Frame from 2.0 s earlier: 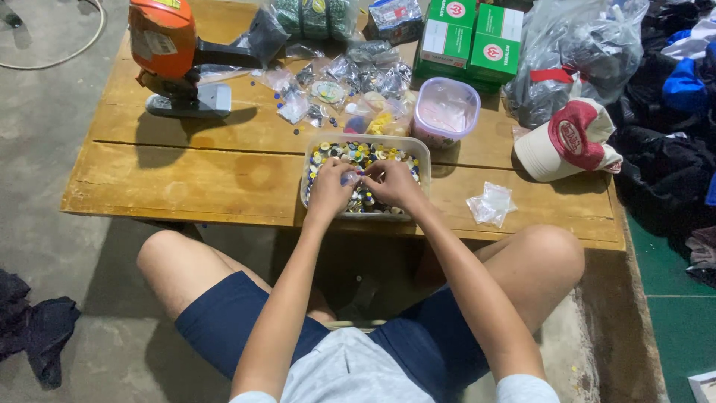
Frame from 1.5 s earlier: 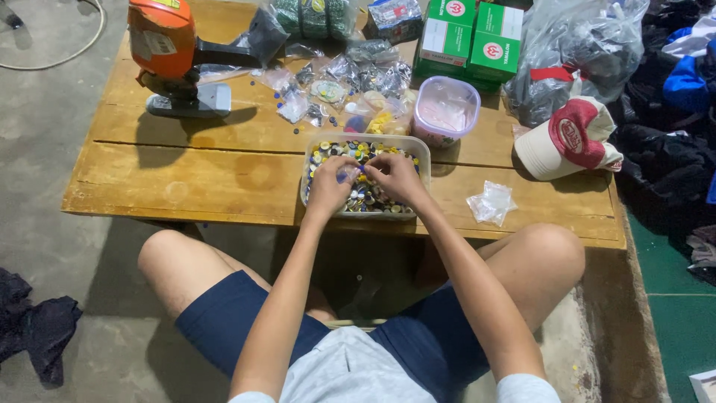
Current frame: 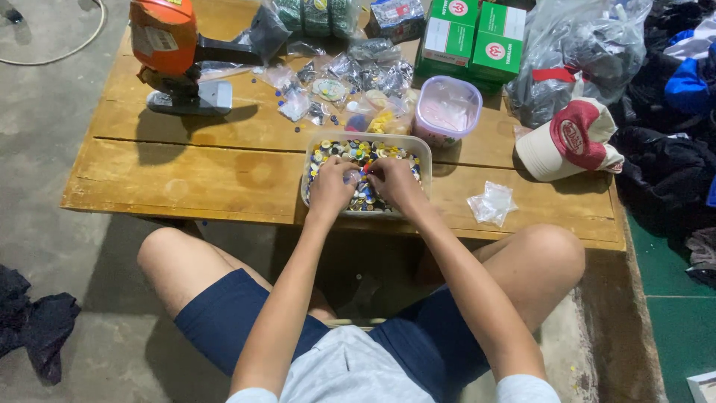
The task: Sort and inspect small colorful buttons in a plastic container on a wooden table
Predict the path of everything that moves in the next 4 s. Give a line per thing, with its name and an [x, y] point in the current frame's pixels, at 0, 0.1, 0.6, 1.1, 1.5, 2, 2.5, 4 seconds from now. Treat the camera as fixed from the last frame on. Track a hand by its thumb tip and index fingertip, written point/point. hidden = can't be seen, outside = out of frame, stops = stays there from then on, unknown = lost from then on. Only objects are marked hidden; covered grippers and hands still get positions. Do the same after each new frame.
left hand: [354, 181]/[361, 173] [353, 181]/[360, 173] [360, 172]/[361, 165] [370, 197]/[368, 189] [361, 179]/[365, 168] [369, 195]/[369, 193] [367, 190]/[371, 180] [370, 181]/[368, 174]
right hand: [369, 177]/[366, 170] [370, 179]/[366, 171] [359, 176]/[360, 168] [387, 184]/[384, 181] [379, 195]/[376, 190] [377, 197]/[374, 194] [378, 191]/[377, 188] [366, 177]/[367, 172]

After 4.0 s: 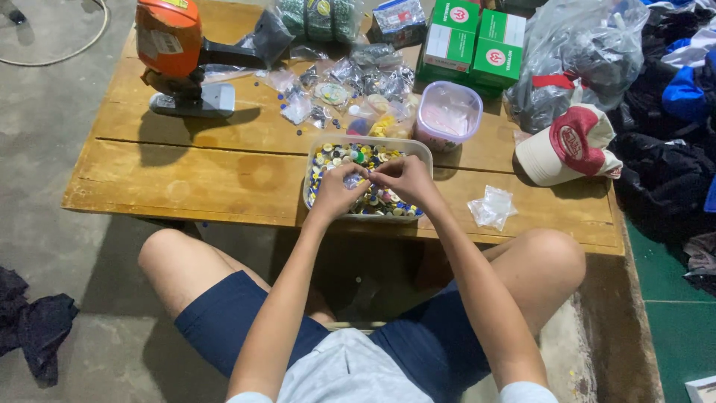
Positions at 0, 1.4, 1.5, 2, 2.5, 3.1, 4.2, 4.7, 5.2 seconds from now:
small clear plastic bag of blue buttons: [354, 180] [350, 177] [354, 178] [352, 180] [347, 170] hidden [342, 168] [352, 181] [353, 182]
left hand: [372, 184]/[369, 177] [377, 177]/[370, 163] [377, 182]/[369, 167] [369, 168]/[373, 174] [363, 165]/[354, 151] [332, 175]/[324, 161] [345, 161]/[349, 150] [366, 185]/[361, 176] [362, 186]/[363, 173]
right hand: [368, 180]/[369, 175] [374, 165]/[375, 161] [369, 166]/[371, 162] [361, 182]/[356, 180] [383, 193]/[386, 184] [395, 195]/[401, 189] [378, 171]/[372, 162] [375, 190]/[375, 184] [376, 180]/[378, 178]

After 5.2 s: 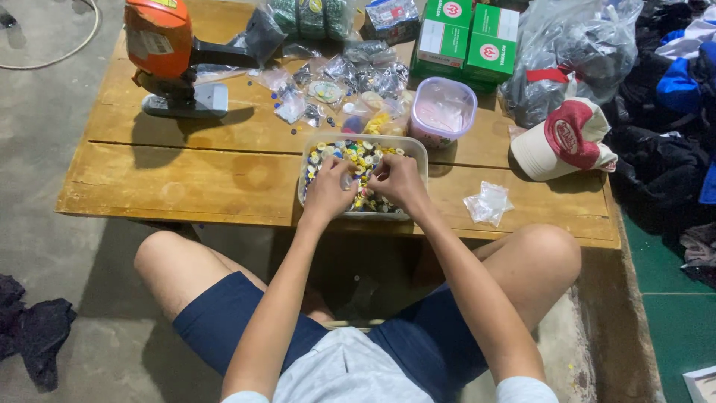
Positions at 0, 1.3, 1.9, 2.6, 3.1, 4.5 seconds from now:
left hand: [357, 184]/[357, 171] [356, 180]/[356, 176] [355, 174]/[358, 171] [363, 177]/[352, 148] [362, 192]/[359, 152] [361, 170]/[349, 164]
right hand: [370, 178]/[373, 177] [370, 174]/[368, 169] [370, 171]/[362, 164] [363, 161]/[364, 154] [352, 182]/[342, 168] [387, 174]/[382, 169]

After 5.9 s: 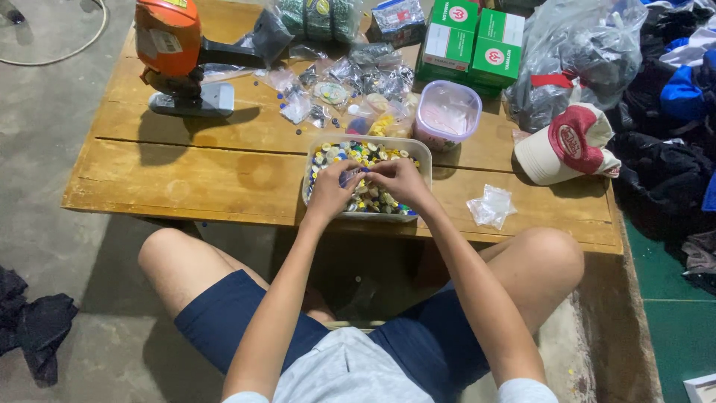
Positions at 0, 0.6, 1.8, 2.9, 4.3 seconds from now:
left hand: [364, 174]/[363, 167] [364, 177]/[363, 165] [360, 186]/[358, 177] [365, 183]/[366, 175] [360, 191]/[366, 172]
right hand: [367, 177]/[362, 169] [369, 160]/[368, 158] [377, 183]/[375, 179] [373, 192]/[369, 185] [360, 185]/[346, 179]

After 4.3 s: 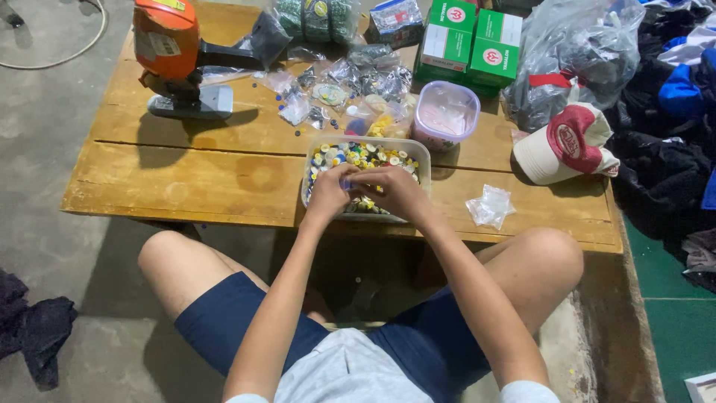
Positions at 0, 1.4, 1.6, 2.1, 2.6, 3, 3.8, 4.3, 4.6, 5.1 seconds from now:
left hand: [359, 192]/[364, 173] [346, 164]/[349, 164] [345, 168]/[349, 166] [352, 180]/[354, 174] [352, 179]/[357, 174] [357, 186]/[360, 182] [356, 175]/[359, 171] stops
right hand: [359, 186]/[345, 180] [369, 178]/[356, 168] [375, 174]/[369, 170] [367, 189]/[364, 186] [377, 174]/[368, 167] [368, 186]/[362, 178] [368, 174]/[366, 167] [374, 171]/[372, 161] [365, 173]/[359, 162] [381, 162]/[376, 155]

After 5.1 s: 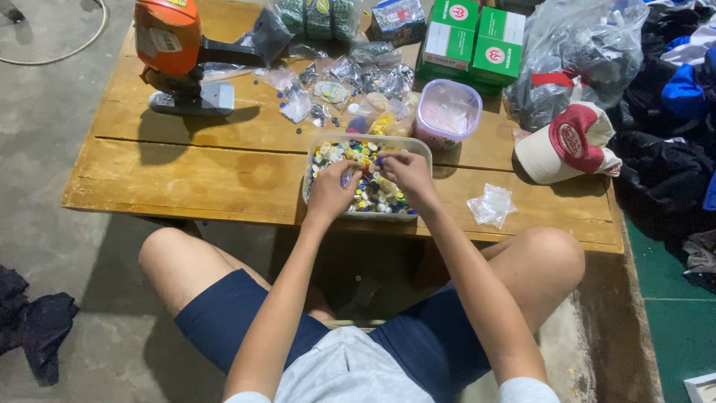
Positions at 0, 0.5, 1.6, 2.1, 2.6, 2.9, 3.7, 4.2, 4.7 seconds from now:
left hand: [361, 173]/[362, 167] [367, 188]/[363, 178] [358, 185]/[360, 183] [375, 166]/[377, 162] [372, 168]/[371, 158] [371, 166]/[370, 157] [373, 170]/[380, 157] [360, 163]/[371, 154] [348, 172]/[361, 173]
right hand: [382, 161]/[378, 153] [377, 189]/[382, 185] [382, 178]/[383, 180] [376, 161]/[377, 161] [374, 163]/[376, 158] [394, 152]/[389, 155] [387, 157]/[383, 168] [387, 159]/[384, 166] [377, 186]/[374, 180]

